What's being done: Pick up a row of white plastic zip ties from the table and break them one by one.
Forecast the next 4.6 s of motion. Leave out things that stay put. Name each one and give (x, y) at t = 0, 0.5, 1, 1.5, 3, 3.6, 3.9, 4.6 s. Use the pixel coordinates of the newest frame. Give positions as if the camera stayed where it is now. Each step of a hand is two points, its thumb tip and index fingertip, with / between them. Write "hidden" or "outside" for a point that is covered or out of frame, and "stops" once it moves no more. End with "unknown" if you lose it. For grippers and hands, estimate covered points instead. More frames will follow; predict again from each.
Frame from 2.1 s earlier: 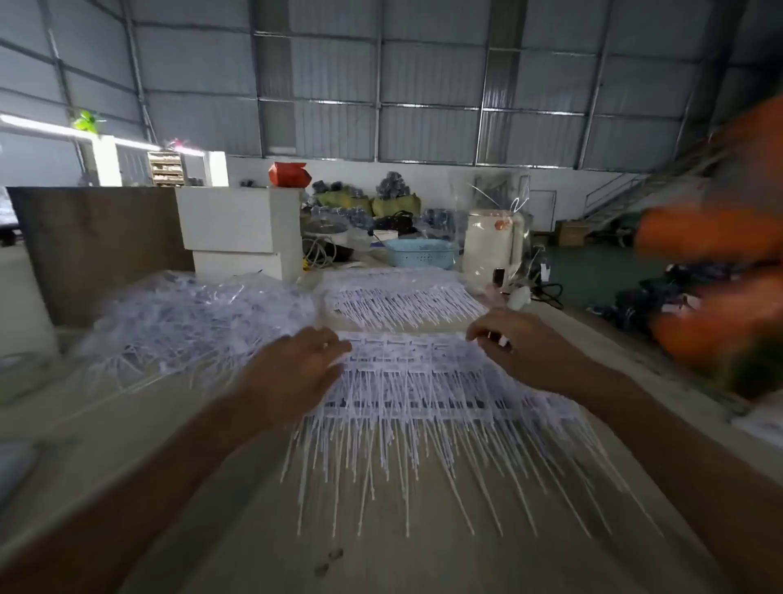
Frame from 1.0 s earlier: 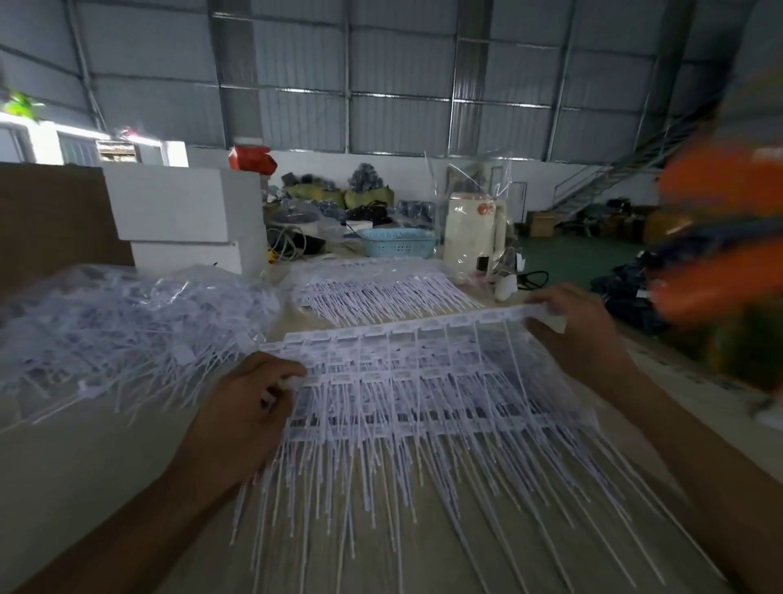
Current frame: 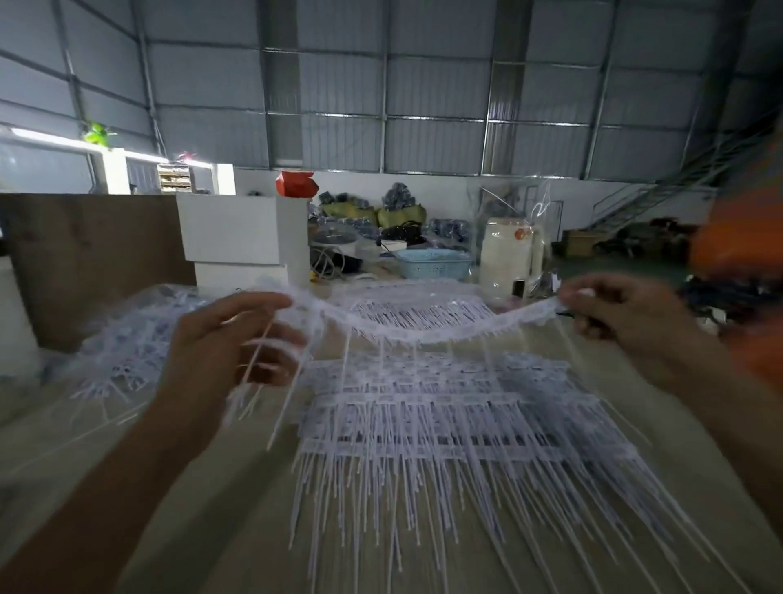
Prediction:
row of white plastic zip ties: (416, 336) (460, 379) (302, 430) (301, 452) (308, 453) (301, 444) (305, 443) (301, 453)
left hand: (266, 310)/(290, 306) (462, 386)/(463, 370) (437, 405)/(418, 426) (444, 423)/(448, 414) (464, 426)/(453, 404) (432, 417)/(436, 396) (438, 422)/(443, 410) (443, 428)/(453, 404)
right hand: (563, 301)/(559, 297) (508, 373)/(491, 364) (474, 423)/(465, 428) (467, 416)/(464, 424) (476, 396)/(469, 425) (461, 409)/(457, 444) (462, 417)/(463, 448) (463, 414)/(454, 417)

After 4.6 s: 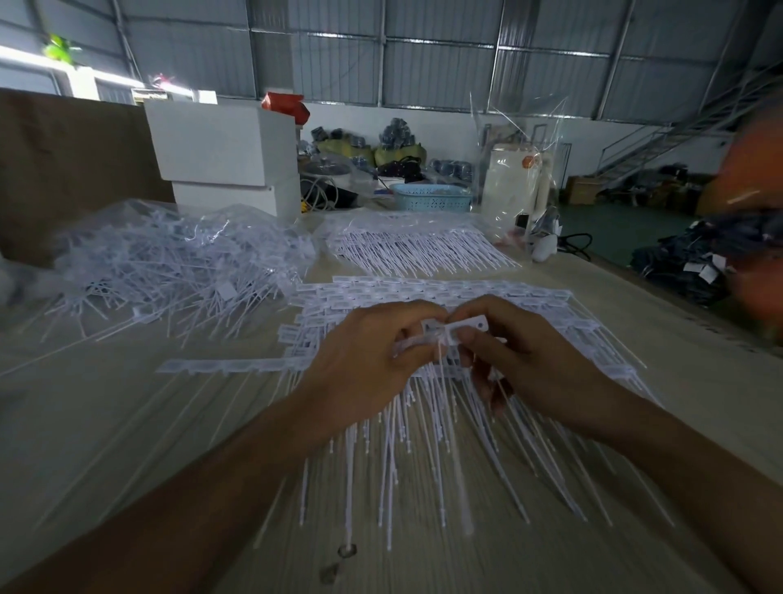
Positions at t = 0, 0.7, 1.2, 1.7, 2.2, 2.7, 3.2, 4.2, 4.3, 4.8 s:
row of white plastic zip ties: (288, 364) (272, 372) (275, 364) (283, 363) (278, 378) (275, 379) (303, 363) (285, 356) (285, 358) (284, 363)
bunch of single white zip ties: hidden hidden (478, 304) (494, 297) (469, 303) (466, 301) (468, 311) (472, 296) stops
left hand: (439, 343)/(451, 319) (421, 320)/(432, 311) (417, 331)/(442, 302) (433, 330)/(432, 314) (443, 329)/(441, 278) (450, 326)/(447, 287) (446, 352)/(454, 295) (426, 324)/(437, 299) (423, 324)/(434, 308) (428, 319)/(440, 321)
right hand: (462, 326)/(451, 331) (460, 328)/(446, 335) (482, 309)/(458, 337) (479, 302)/(450, 328) (461, 320)/(432, 338) (470, 316)/(440, 338) (444, 330)/(451, 356) (468, 313)/(460, 350) (465, 315)/(460, 351) (469, 312)/(479, 355)

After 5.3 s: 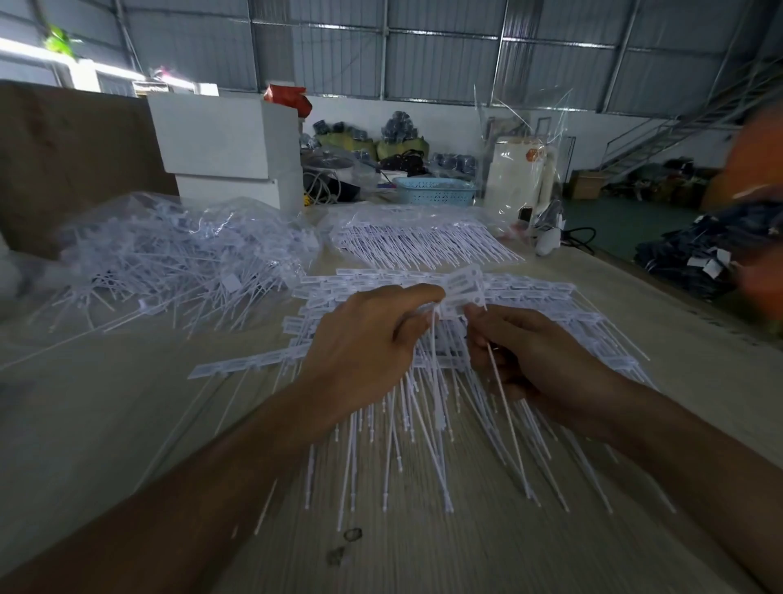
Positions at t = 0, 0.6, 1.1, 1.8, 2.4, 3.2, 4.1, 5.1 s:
row of white plastic zip ties: (284, 354) (286, 322) (286, 352) (287, 363) (281, 366) (267, 387) (414, 331) (418, 323)
bunch of single white zip ties: (475, 291) (465, 308) (465, 307) (487, 292) (481, 297) (478, 307) (490, 292) (489, 294)
left hand: (430, 306)/(447, 284) (410, 331)/(452, 301) (423, 338)/(449, 306) (438, 332)/(450, 299) (431, 323)/(433, 346) (412, 308)/(442, 306) (452, 340)/(449, 299) (434, 318)/(440, 302)
right hand: (467, 309)/(481, 346) (462, 320)/(498, 357) (466, 325)/(490, 368) (471, 307)/(471, 341) (469, 319)/(472, 346) (469, 309)/(468, 343) (467, 319)/(487, 346) (471, 315)/(463, 343)

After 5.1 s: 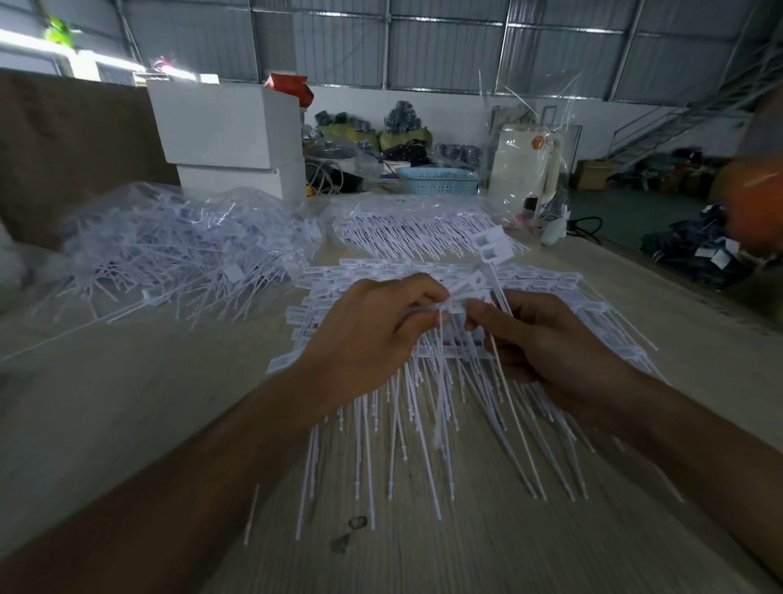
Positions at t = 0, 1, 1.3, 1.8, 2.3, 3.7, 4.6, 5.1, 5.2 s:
row of white plastic zip ties: (422, 311) (415, 301) (414, 303) (416, 309) (427, 308) (429, 298) (431, 298) (452, 289) (459, 277)
bunch of single white zip ties: (495, 282) (481, 275) (483, 280) (498, 283) (483, 278) (488, 270) (485, 281) (496, 261) (500, 261)
left hand: (438, 307)/(444, 291) (437, 294)/(433, 280) (438, 297)/(434, 289) (441, 314)/(444, 294) (463, 321)/(454, 279) (441, 302)/(449, 284) (433, 300)/(442, 273) (455, 296)/(457, 270) (460, 285)/(462, 253)
right hand: (476, 303)/(468, 332) (488, 287)/(461, 324) (471, 301)/(475, 344) (480, 293)/(490, 333) (470, 303)/(459, 331) (483, 286)/(468, 323) (475, 295)/(494, 337) (486, 277)/(492, 318) (492, 271)/(496, 313)

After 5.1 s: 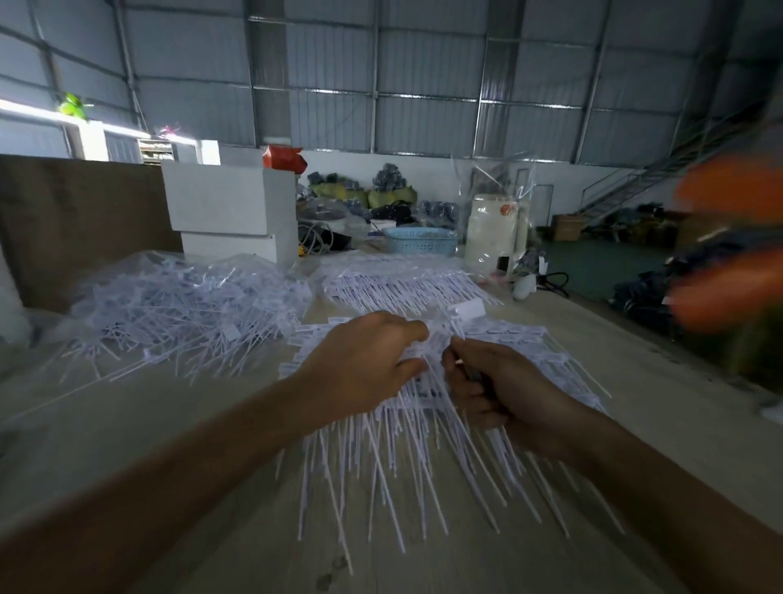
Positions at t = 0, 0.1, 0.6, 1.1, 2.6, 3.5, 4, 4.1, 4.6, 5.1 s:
row of white plastic zip ties: (422, 349) (428, 339) (397, 357) (401, 370) (399, 356) (389, 367) (401, 353) (402, 352) (386, 376) (397, 354)
bunch of single white zip ties: (456, 326) (460, 326) (448, 336) (458, 332) (452, 335) (429, 349) (455, 331) stops
left hand: (425, 355)/(427, 332) (429, 345)/(431, 318) (414, 370)/(411, 348) (410, 370)/(422, 361) (398, 354)/(404, 374) (413, 372)/(410, 356) (394, 362)/(406, 334) (399, 358)/(403, 337) (409, 359)/(415, 361) (406, 357)/(413, 361)
right hand: (449, 339)/(455, 374) (454, 334)/(459, 370) (442, 350)/(432, 382) (457, 346)/(456, 374) (441, 354)/(449, 391) (421, 365)/(416, 402) (439, 355)/(459, 384) (437, 357)/(459, 389) (437, 353)/(452, 389) (435, 353)/(450, 390)

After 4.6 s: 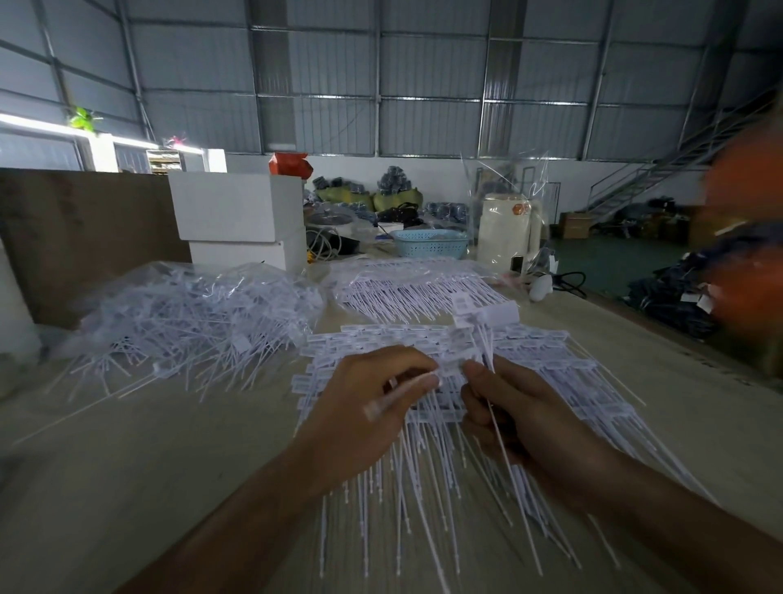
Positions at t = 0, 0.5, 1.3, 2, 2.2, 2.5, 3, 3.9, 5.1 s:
row of white plastic zip ties: (410, 389) (421, 366) (394, 359) (428, 370) (434, 353) (446, 350) (448, 345) (424, 356) (427, 360)
bunch of single white zip ties: (483, 338) (479, 337) (484, 341) (480, 330) (487, 314) (509, 295) (507, 300) (480, 327) (473, 342)
left hand: (435, 371)/(440, 373) (431, 369)/(439, 374) (396, 357)/(416, 353) (428, 379)/(449, 344) (424, 357)/(432, 332) (451, 361)/(442, 322) (460, 363)/(448, 314) (424, 337)/(446, 378) (438, 375)/(429, 324)
right hand: (465, 364)/(482, 403) (463, 365)/(480, 404) (475, 358)/(484, 397) (466, 361)/(471, 389) (478, 348)/(463, 368) (499, 328)/(486, 363) (492, 346)/(480, 369) (475, 356)/(469, 392) (469, 365)/(469, 399)

